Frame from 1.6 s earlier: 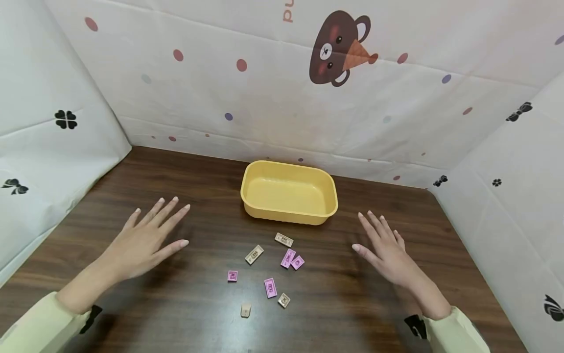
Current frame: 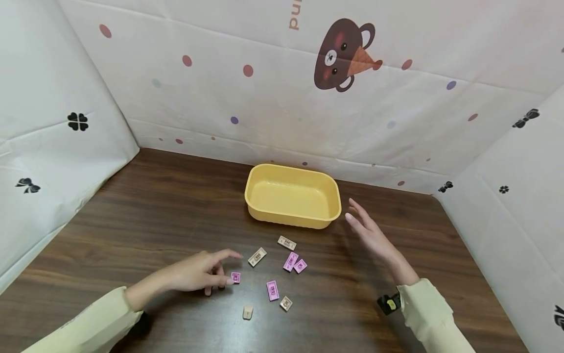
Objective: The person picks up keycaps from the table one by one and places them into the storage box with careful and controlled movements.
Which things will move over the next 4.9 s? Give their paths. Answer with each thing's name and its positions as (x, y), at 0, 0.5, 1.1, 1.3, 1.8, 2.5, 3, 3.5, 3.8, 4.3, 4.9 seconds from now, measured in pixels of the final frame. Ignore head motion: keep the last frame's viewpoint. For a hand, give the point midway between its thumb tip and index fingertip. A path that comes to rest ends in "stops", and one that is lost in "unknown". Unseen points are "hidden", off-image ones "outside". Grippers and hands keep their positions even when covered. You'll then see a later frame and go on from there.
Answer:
small pink keycap: (235, 278) (235, 278) (235, 279) (233, 278) (238, 265) (256, 233) (263, 216) (276, 197) (281, 191) (285, 185) (279, 197)
left hand: (238, 274) (240, 281) (239, 286) (238, 285) (243, 271) (262, 237) (268, 220) (280, 201) (284, 193) (289, 186) (282, 206)
right hand: (352, 207) (349, 205) (342, 201) stops

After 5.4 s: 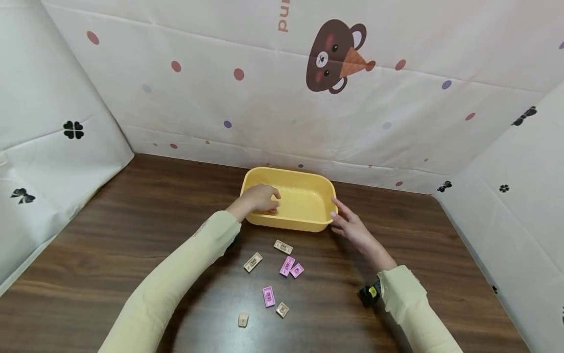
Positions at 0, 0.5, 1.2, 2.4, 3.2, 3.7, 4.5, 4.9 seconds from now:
left hand: (282, 202) (286, 204) (279, 234) (262, 295) (255, 311) (248, 329) (237, 337) (242, 334)

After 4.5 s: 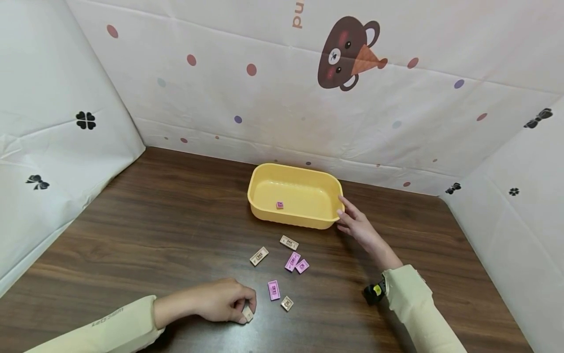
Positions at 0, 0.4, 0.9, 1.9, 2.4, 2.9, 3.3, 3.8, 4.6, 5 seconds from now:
small beige keycap: (248, 314) (252, 311) (257, 299) (266, 264) (267, 249) (268, 238) (271, 230) (276, 220) (282, 205) (286, 199)
left hand: (247, 325) (252, 321) (258, 307) (268, 270) (270, 255) (271, 242) (273, 235) (278, 223) (284, 208) (289, 203)

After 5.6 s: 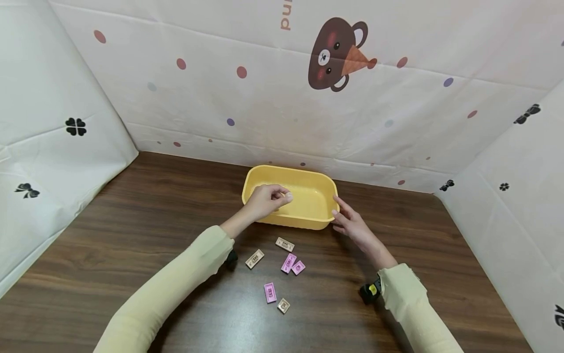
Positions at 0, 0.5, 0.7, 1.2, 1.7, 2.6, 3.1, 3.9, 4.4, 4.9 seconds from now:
left hand: (292, 197) (301, 197) (301, 196) (295, 203) (287, 206) (294, 198) (298, 196) (303, 209) (299, 219) (291, 230)

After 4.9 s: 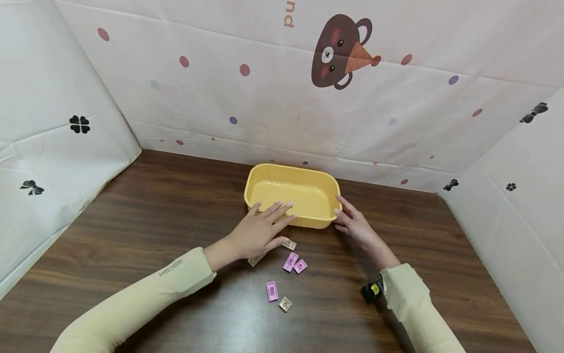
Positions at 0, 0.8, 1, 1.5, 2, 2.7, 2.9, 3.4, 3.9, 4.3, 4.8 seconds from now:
left hand: (293, 229) (285, 241) (283, 241) (278, 242) (274, 246) (268, 252) (266, 256) (262, 264) (259, 267) (260, 265) (263, 262)

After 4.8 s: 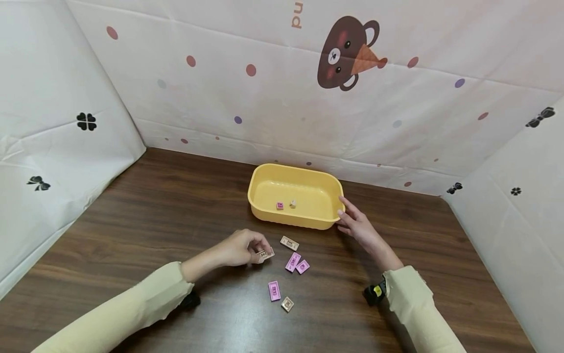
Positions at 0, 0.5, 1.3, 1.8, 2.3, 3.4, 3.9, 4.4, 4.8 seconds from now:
long beige keycap: (265, 254) (271, 244) (279, 224) (280, 211) (283, 200) (285, 186) (286, 185) (285, 189) (285, 196)
left hand: (266, 261) (272, 250) (279, 226) (282, 212) (285, 201) (288, 184) (291, 184) (290, 190) (286, 199)

